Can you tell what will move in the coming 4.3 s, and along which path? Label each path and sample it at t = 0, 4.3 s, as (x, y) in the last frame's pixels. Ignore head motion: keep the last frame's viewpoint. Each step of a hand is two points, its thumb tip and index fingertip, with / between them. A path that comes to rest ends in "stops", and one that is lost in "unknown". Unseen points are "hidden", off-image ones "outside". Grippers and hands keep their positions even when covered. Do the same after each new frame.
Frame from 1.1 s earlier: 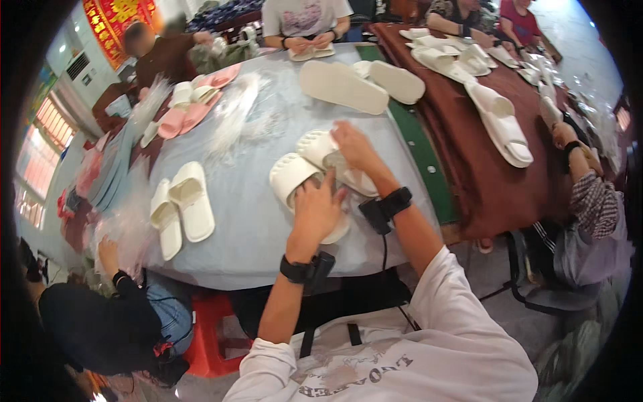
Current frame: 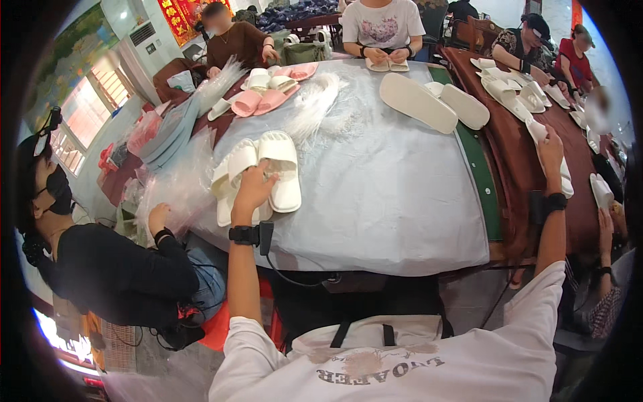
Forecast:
white slide slipper: (244, 181) (312, 157)
white slide slipper: (280, 171) (335, 147)
white slide slipper: (558, 169) (426, 165)
white slide slipper: (541, 139) (397, 176)
left hand: (273, 176)/(265, 162) (358, 194)/(358, 172)

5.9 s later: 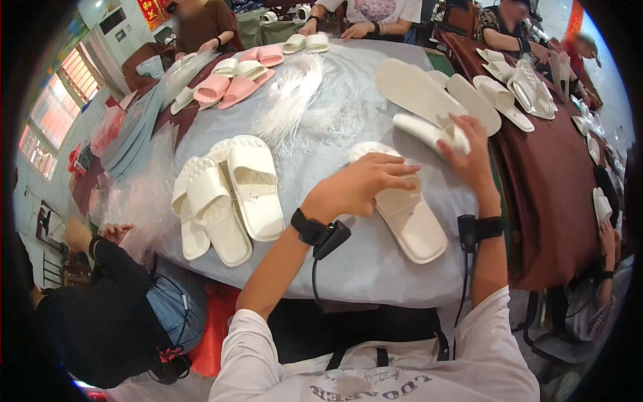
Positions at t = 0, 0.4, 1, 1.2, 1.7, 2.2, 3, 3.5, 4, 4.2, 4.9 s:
white slide slipper: (432, 134) (439, 130) (340, 203) (344, 217) (369, 214) (368, 208) stops
white slide slipper: (402, 204) (411, 187) (410, 180) stops
thin clear plastic tie: hidden hidden hidden hidden (328, 151) (370, 156) (353, 145) (386, 168) (382, 163) (379, 166) (344, 165)
left hand: (372, 200)/(417, 189) (382, 185)/(409, 168) (331, 128)/(339, 124) (299, 132)/(301, 124) (329, 152)/(329, 145) (368, 150)/(370, 142) (353, 147)/(352, 146) (378, 171)/(380, 166) (347, 148)/(345, 149) (343, 151)/(341, 153) (336, 176)/(344, 170)
right hand: (440, 144)/(452, 116) (446, 150)/(447, 136) (386, 207)/(378, 201) (382, 213)/(380, 206) (385, 187)/(405, 194) (382, 185)/(384, 178) (502, 132)/(493, 132) (388, 171)/(385, 173) (417, 185)/(431, 191) (413, 193)/(427, 195) (375, 191)/(381, 195)

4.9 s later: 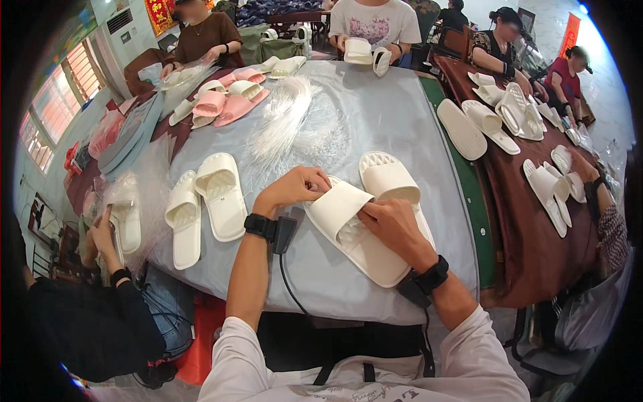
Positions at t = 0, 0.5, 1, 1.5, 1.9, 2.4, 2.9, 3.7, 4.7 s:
white slide slipper: (357, 229) (357, 229) (347, 234) (337, 250) stops
white slide slipper: (396, 198) (387, 192) (391, 206) (374, 203) (375, 208) stops
thin clear plastic tie: (333, 187) (317, 164) (344, 175) (332, 180) (335, 179) (336, 178) (338, 179) (341, 179) (341, 184)
left hand: (325, 197)/(333, 192) (317, 163)/(315, 164) (343, 166)/(339, 167) (331, 182)/(324, 183) (333, 183)/(329, 182) (334, 181)/(333, 180) (337, 184)/(344, 173) (335, 185)/(340, 178) (342, 191)/(346, 185)
right hand: (362, 213)/(367, 216) (392, 185)/(390, 177) (397, 182)/(406, 181) (373, 197)/(373, 182) (390, 185)/(394, 193) (390, 184)/(392, 179) (389, 190)/(385, 179) (399, 194)/(403, 194) (377, 206)/(373, 196)

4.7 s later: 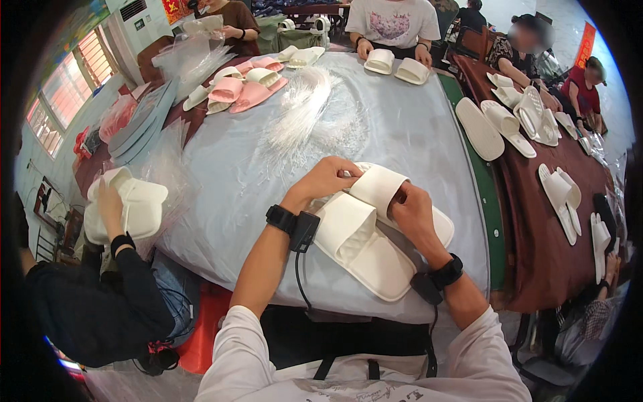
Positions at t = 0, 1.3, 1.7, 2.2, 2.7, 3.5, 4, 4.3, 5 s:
thin clear plastic tie: (359, 176) (389, 172) stops
left hand: (359, 183)/(363, 178) (370, 171)/(377, 165) (381, 179)/(389, 169) (380, 178)/(386, 171) (378, 179)/(385, 170) (385, 182)/(383, 174) (386, 183)/(379, 171) (387, 183)/(384, 172) (387, 183)/(384, 167)
right hand: (393, 200)/(390, 190) (407, 182)/(408, 181) (392, 186)/(389, 179) (395, 181)/(392, 180) (400, 179)/(392, 184) (399, 178)/(391, 180) (392, 183)/(389, 183) (396, 180)/(394, 176) (396, 182)/(393, 178)

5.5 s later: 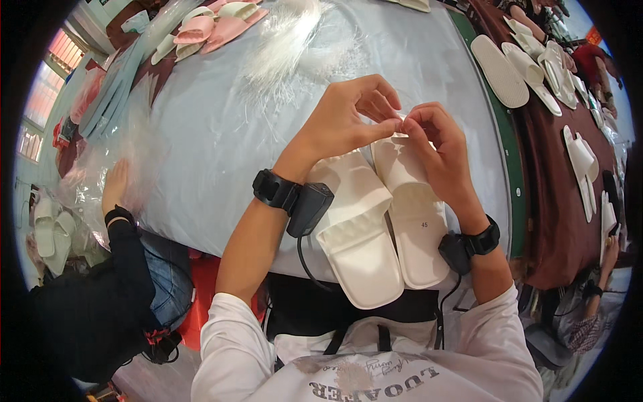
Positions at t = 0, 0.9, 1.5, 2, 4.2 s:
white slide slipper: (355, 228) (355, 228) (355, 228) (347, 223) (184, 182)
white slide slipper: (413, 211) (413, 211) (413, 211) (415, 204) (230, 189)
white slide slipper: (580, 171) (580, 171) (580, 171) (580, 171) (570, 145)
white slide slipper: (591, 167) (591, 167) (591, 167) (591, 167) (575, 132)
thin clear plastic tie: (403, 121) (395, 128) (389, 135) hidden hidden
left hand: (401, 127)/(392, 109) (386, 140)/(370, 126) (343, 159)/(342, 144) (413, 247)/(408, 200) (225, 197)/(203, 171)
right hand: (409, 125)/(409, 125) (403, 132)/(401, 134) (411, 114)/(405, 117) (417, 108)/(410, 119) (581, 142)/(578, 134)

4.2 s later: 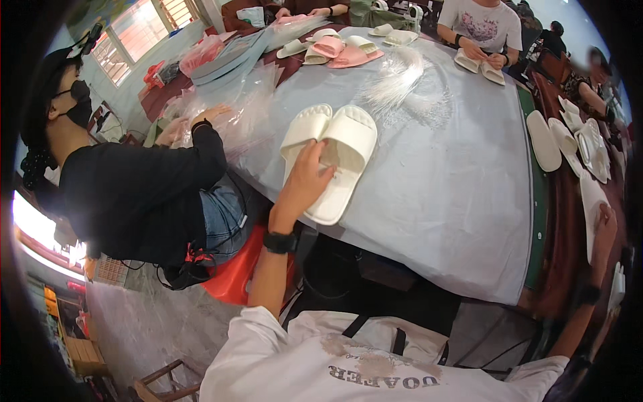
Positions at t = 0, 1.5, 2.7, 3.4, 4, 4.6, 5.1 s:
white slide slipper: (341, 163) (346, 148) stops
white slide slipper: (593, 211) (447, 189) stops
white slide slipper: (601, 203) (487, 188) stops
left hand: (331, 168)/(322, 144) (437, 131)/(436, 130) (445, 144)/(435, 140) (461, 127)/(462, 131) (467, 167)/(477, 163) (461, 150)/(462, 139) (441, 138)/(446, 129)
right hand: (605, 212)/(604, 205) (508, 145)/(504, 138) (507, 154)/(494, 161) (504, 148)/(494, 149) (480, 165)/(476, 145) (491, 162)/(484, 161) (506, 153)/(501, 154)

